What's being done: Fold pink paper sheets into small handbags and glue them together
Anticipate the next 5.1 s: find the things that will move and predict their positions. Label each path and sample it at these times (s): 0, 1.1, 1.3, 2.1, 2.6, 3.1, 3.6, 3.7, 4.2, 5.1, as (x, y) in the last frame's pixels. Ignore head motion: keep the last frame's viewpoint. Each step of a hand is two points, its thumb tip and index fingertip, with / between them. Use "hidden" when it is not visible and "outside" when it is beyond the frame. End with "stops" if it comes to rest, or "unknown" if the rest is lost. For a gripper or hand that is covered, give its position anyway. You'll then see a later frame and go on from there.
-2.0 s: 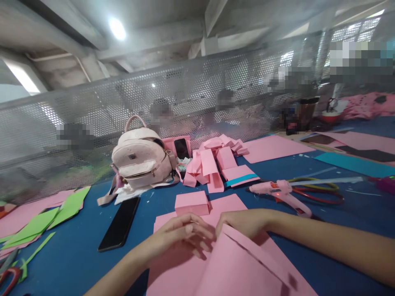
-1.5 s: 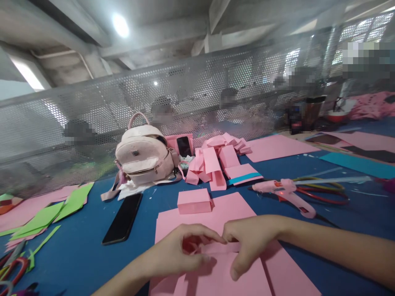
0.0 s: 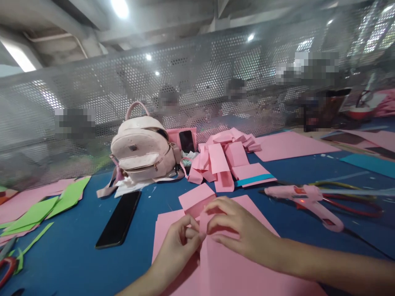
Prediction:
pink paper sheet: (231, 270) (237, 278) (237, 277) (241, 281) (234, 263) (226, 244) (226, 246) (226, 246) (240, 267) (245, 276)
narrow pink paper strip: (203, 228) (209, 234) (210, 233) (213, 249) (202, 229) (194, 220) (195, 221) (197, 223) (206, 235) (210, 243)
left hand: (207, 230)/(198, 237) (216, 236)/(203, 242) (217, 238)/(204, 245) (212, 247)/(214, 249) (210, 234)/(198, 235) (200, 223)/(195, 226) (199, 221)/(194, 231) (202, 221)/(195, 231) (211, 236)/(203, 240) (205, 253)/(211, 250)
right hand: (214, 235)/(211, 236) (218, 240)/(212, 239) (217, 241)/(211, 242) (221, 252)/(221, 250) (221, 220)/(215, 202) (220, 213)/(219, 198) (218, 214)/(215, 208) (222, 217)/(213, 199) (214, 238)/(211, 237) (217, 243)/(217, 241)

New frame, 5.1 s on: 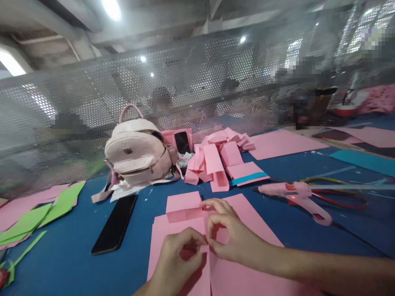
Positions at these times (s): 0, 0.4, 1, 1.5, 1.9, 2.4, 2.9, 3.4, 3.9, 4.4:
pink paper sheet: (239, 273) (229, 254) (218, 235) (222, 238) (224, 240) (224, 240) (226, 243) (225, 241) stops
narrow pink paper strip: (206, 243) (195, 227) (186, 216) (190, 224) (188, 222) (189, 222) (189, 223) (189, 222) (193, 230) (193, 231)
left hand: (201, 253)/(206, 250) (201, 230)/(192, 233) (190, 218)/(188, 220) (197, 221)/(193, 230) (196, 222)/(191, 230) (198, 224)/(192, 231) stops
right hand: (212, 243)/(212, 240) (219, 201)/(220, 213) (217, 219)/(207, 210) (216, 215)/(223, 213) (214, 217)/(218, 215) (212, 217)/(217, 215) (215, 216)/(220, 213) (214, 213)/(219, 215) (213, 215)/(210, 212) (215, 211)/(215, 210)

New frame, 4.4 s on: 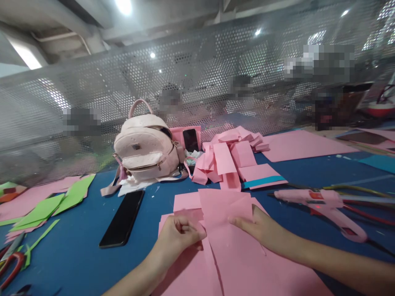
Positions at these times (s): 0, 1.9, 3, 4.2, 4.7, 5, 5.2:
small pink paper handbag: (187, 202) hidden (198, 213) (219, 241) stops
pink paper sheet: (238, 247) (214, 256) (140, 261) stops
narrow pink paper strip: (203, 235) hidden (231, 264) (210, 208) (203, 202) (206, 212) (207, 219)
right hand: (228, 216)/(226, 214) (213, 212)/(206, 217) (262, 253)/(277, 279) (248, 225)/(253, 235) (236, 214)/(246, 226) (236, 218)/(238, 221) (240, 220)/(233, 217)

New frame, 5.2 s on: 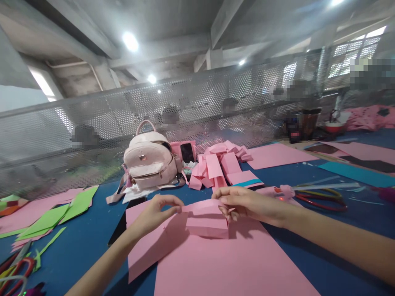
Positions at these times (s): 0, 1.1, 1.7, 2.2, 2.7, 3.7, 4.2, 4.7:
narrow pink paper strip: (199, 205) (203, 207) (204, 213) (204, 215) (206, 216) (207, 217) (206, 212) (204, 192)
left hand: (183, 206)/(184, 210) (182, 215)/(180, 218) (176, 216)/(179, 218) (175, 217)/(180, 218) (184, 216)/(185, 219) (191, 225)/(195, 217) (192, 221)/(193, 217) (189, 207)/(193, 214)
right hand: (218, 200)/(216, 202) (229, 213)/(230, 219) (232, 214)/(233, 217) (235, 214)/(232, 221) (229, 214)/(227, 220) (230, 215)/(226, 216) (229, 212)/(228, 215) (223, 203)/(223, 203)

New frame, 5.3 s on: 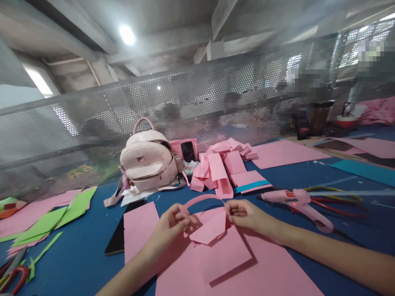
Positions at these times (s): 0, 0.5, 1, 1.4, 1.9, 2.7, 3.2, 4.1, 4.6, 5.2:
small pink paper handbag: (221, 245) (220, 250) (215, 251) (210, 262) (207, 263) (212, 242) (213, 245) stops
narrow pink paper strip: (202, 197) (218, 204) (229, 220) (224, 236) (212, 242) (210, 228) (211, 229) (210, 227) (209, 229) (210, 233)
left hand: (193, 215)/(188, 218) (202, 248)/(201, 214) (192, 225)/(200, 217) (207, 247)/(213, 222) (202, 239)/(213, 240) (186, 232)/(190, 230) (182, 245)/(189, 241) (184, 246)/(187, 238) (192, 253)/(186, 249) (194, 252)/(192, 253)
right hand: (227, 221)/(231, 219) (237, 226)/(238, 229) (237, 236)/(238, 238) (239, 240)/(237, 252) (231, 245)/(229, 256) (233, 218)/(233, 225) (233, 220)/(234, 225) (233, 221)/(237, 228) stops

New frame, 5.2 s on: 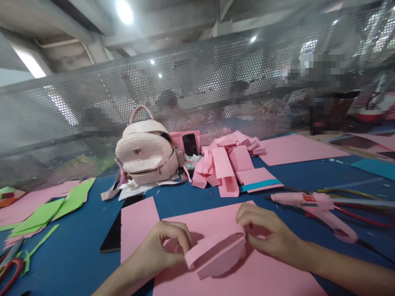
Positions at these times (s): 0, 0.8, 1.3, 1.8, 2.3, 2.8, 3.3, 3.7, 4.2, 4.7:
small pink paper handbag: (219, 257) (220, 253) (221, 250) (217, 247) (212, 258) (215, 253) (220, 257) (221, 261) (220, 260) (223, 265)
narrow pink paper strip: (214, 241) (215, 233) (210, 209) (206, 207) (191, 209) (195, 215) (200, 220) (201, 223) stops
left hand: (196, 262)/(194, 265) (191, 248)/(193, 257) (194, 226)/(187, 227) (192, 222)/(188, 230) (193, 219)/(187, 206) (193, 216)/(189, 218) (188, 218)/(189, 223) (194, 227)/(186, 232) (190, 225)/(186, 230) (192, 230)/(187, 236)
right hand: (242, 228)/(247, 236) (242, 228)/(248, 235) (236, 223)/(240, 227) (231, 225)/(230, 217) (210, 244)/(199, 218) (192, 217)/(196, 222) (196, 223)/(198, 228) (195, 228)/(198, 233) (193, 226)/(198, 232) (196, 228)/(201, 235)

